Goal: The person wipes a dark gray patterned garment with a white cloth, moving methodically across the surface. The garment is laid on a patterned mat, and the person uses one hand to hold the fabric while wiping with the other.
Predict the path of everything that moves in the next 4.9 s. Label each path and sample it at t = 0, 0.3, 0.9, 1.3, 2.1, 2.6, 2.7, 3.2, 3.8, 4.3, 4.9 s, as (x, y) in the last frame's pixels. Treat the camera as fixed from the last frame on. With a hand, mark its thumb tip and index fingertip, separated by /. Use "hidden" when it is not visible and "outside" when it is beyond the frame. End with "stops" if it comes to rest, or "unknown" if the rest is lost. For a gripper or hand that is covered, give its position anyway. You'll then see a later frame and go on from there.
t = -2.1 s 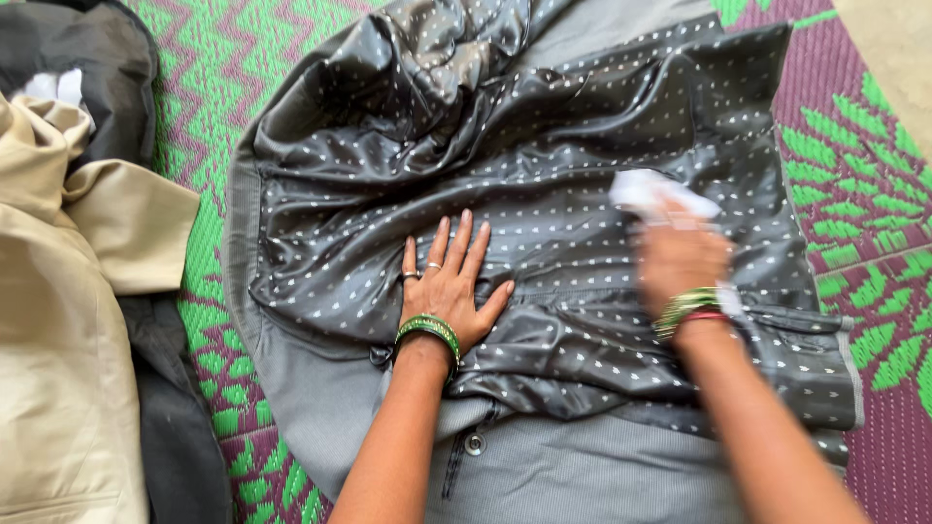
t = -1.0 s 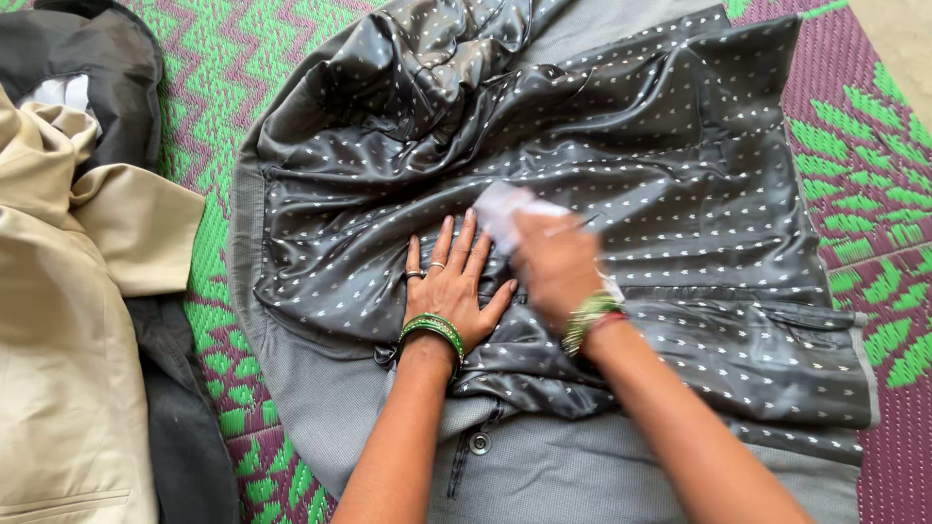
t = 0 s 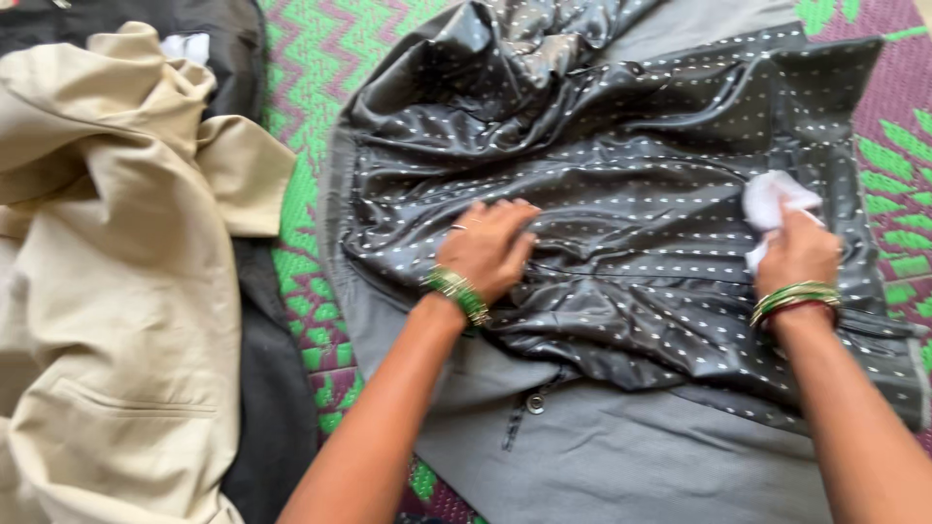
white cloth: (776, 207) (448, 191) (678, 176) (431, 236) (485, 224) (527, 220) (538, 228) (654, 197) (759, 192) (825, 225) (860, 303)
left hand: (529, 236)/(531, 209) (405, 250)/(400, 229) (370, 245)/(367, 211) (347, 249)/(327, 206) (375, 252)/(358, 222) (502, 256)/(489, 226) (502, 254)/(485, 216) (556, 244)/(544, 197) (564, 258)/(546, 207) (588, 319)/(579, 279) (528, 315)/(528, 288)
right hand: (764, 227)/(766, 212) (477, 234)/(464, 197) (660, 211)/(656, 170) (417, 276)/(401, 249) (494, 247)/(476, 224) (541, 253)/(527, 213) (542, 270)/(525, 231) (664, 246)/(669, 206) (760, 230)/(767, 194) (827, 269)/(793, 239) (856, 338)/(864, 328)

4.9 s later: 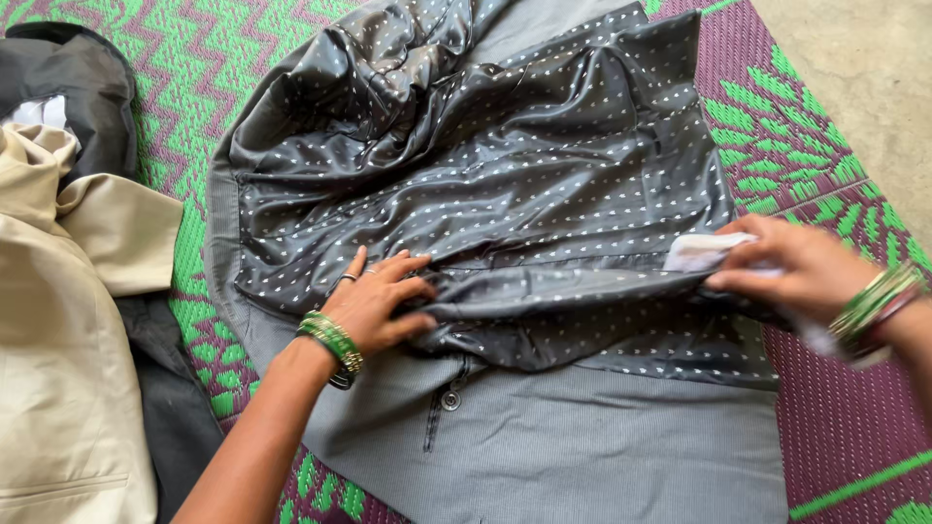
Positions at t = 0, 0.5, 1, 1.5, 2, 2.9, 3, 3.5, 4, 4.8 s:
white cloth: (717, 256) (664, 175) (729, 192) (704, 230) (662, 214) (460, 263) (536, 224) (386, 281) (459, 237) (462, 232)
left hand: (427, 324)/(427, 298) (393, 260)/(381, 255) (301, 230)/(312, 251) (392, 238)/(378, 236) (369, 237)/(369, 235) (449, 343)/(368, 259) (446, 342)/(367, 262) (434, 335)/(367, 263) (439, 331)/(347, 263) (441, 326)/(352, 257)
right hand: (717, 288)/(725, 277) (655, 186)/(663, 174) (718, 198)/(710, 197) (734, 245)/(715, 254) (667, 247)/(664, 222) (488, 293)/(482, 279) (561, 253)/(560, 246) (418, 323)/(397, 294) (483, 280)/(466, 239) (486, 272)/(470, 239)

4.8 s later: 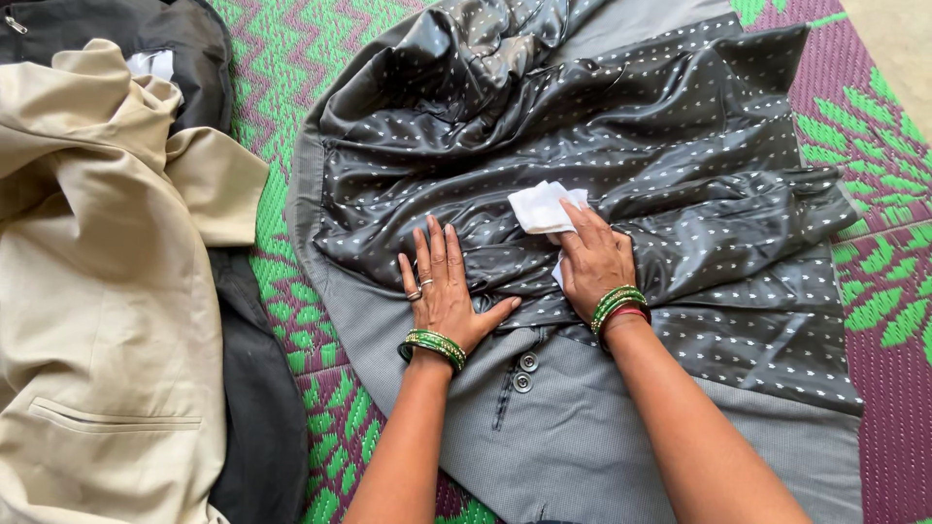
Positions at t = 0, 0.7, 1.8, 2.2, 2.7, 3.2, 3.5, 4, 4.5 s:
white cloth: (550, 213) (617, 193) (494, 246) (454, 258) (551, 214) (634, 200) (483, 254) (600, 184) (671, 197)
left hand: (520, 303)/(443, 225) (522, 305)/(447, 225) (508, 303)/(446, 226) (503, 292)/(462, 220) (517, 304)/(448, 228) (520, 300)/(448, 223) (515, 300)/(464, 225) (510, 264)/(482, 226) (473, 220)/(463, 223)
right hand: (569, 256)/(558, 220) (638, 226)/(636, 202) (506, 285)/(518, 215) (490, 282)/(459, 261) (575, 237)/(549, 213) (643, 233)/(630, 199) (516, 278)/(491, 255) (621, 216)/(613, 176) (684, 217)/(674, 192)

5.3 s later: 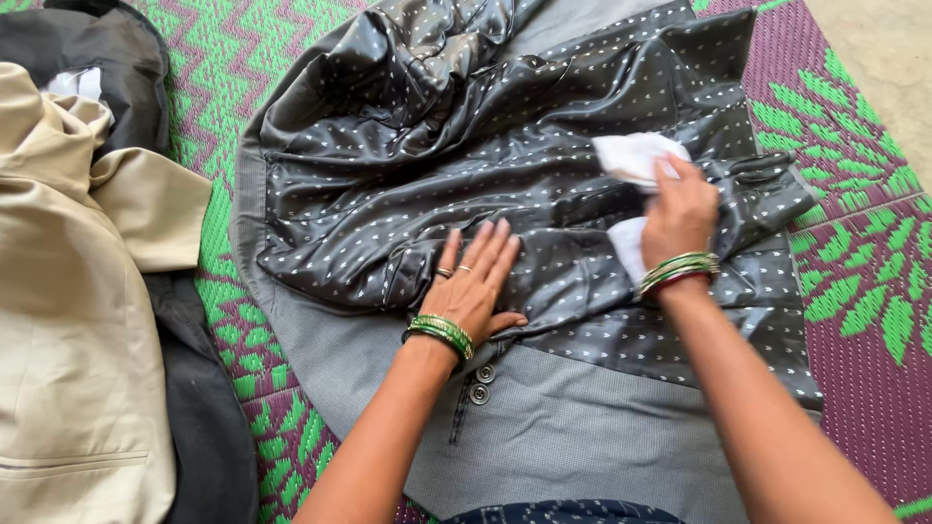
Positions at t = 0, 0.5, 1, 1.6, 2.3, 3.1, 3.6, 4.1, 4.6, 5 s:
white cloth: (641, 167) (629, 186) (518, 239) (504, 243) (517, 239) (562, 224) (504, 243) (619, 197) (644, 202) (517, 243)
left hand: (528, 322)/(517, 231) (509, 265)/(510, 247) (525, 316)/(480, 229) (527, 310)/(493, 230) (530, 306)/(484, 225) (534, 303)/(480, 221) (528, 301)/(492, 222) (535, 303)/(483, 220) (533, 300)/(481, 219) (530, 304)/(483, 226)
right hand: (657, 198)/(652, 161) (647, 221)/(631, 184) (548, 277)/(518, 241) (533, 281)/(507, 248) (539, 288)/(508, 252) (587, 275)/(551, 242) (540, 288)/(506, 253) (643, 234)/(621, 194) (661, 244)/(640, 203) (546, 290)/(513, 254)

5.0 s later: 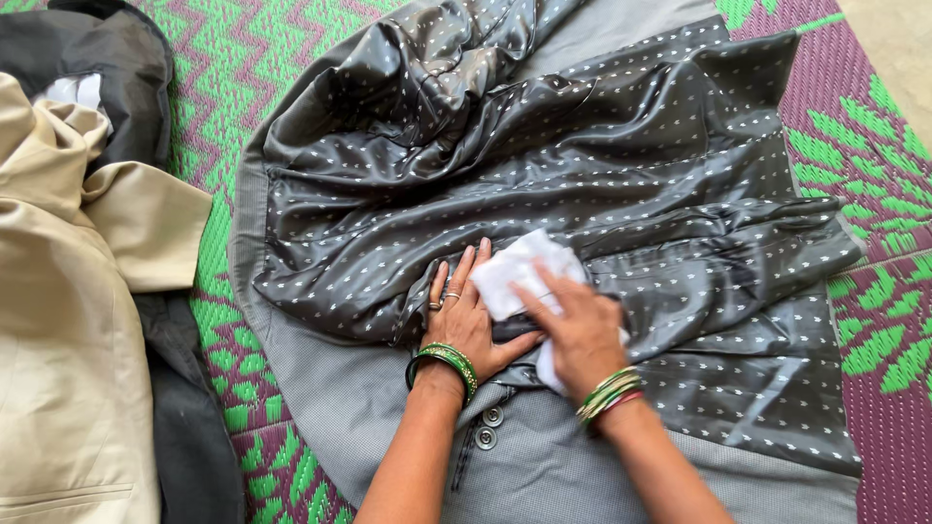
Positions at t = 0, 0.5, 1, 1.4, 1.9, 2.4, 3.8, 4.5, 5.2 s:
white cloth: (529, 277) (528, 269) (666, 236) (578, 248) (522, 273) (616, 238) (499, 267) (635, 234) (608, 249)
left hand: (541, 341)/(493, 258) (538, 338)/(495, 253) (542, 337)/(490, 249) (542, 339)/(489, 253) (538, 337)/(499, 254) (539, 336)/(489, 250) (574, 321)/(563, 264) (512, 327)/(489, 267) (517, 319)/(507, 261)
right hand: (558, 327)/(524, 288) (559, 312)/(533, 276) (667, 280)/(656, 237) (605, 293)/(582, 257) (548, 323)/(516, 281) (633, 285)/(621, 245) (492, 325)/(492, 293) (639, 271)/(634, 229) (620, 288)/(614, 251)

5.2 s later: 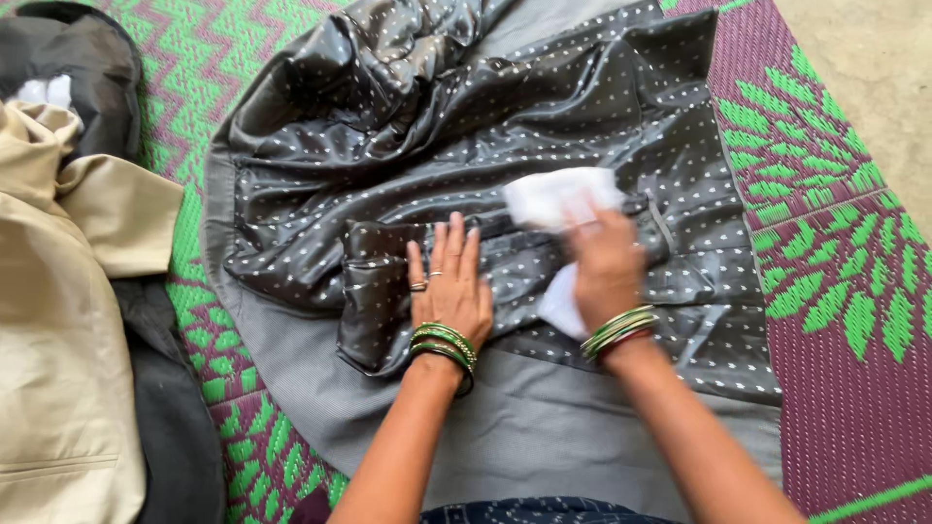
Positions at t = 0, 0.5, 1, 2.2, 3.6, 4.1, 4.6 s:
white cloth: (562, 208) (639, 207) (553, 232) (494, 247) (518, 241) (522, 227) (663, 197)
left hand: (483, 281)/(471, 226) (498, 282)/(480, 232) (498, 283)/(479, 232) (499, 289)/(479, 236) (502, 285)/(480, 238) (500, 287)/(478, 251) (504, 282)/(485, 231)
right hand: (575, 244)/(568, 210) (647, 248)/(638, 204) (578, 277)/(555, 239) (519, 293)/(498, 252) (547, 274)/(533, 237) (547, 260)/(542, 238) (676, 220)/(680, 187)

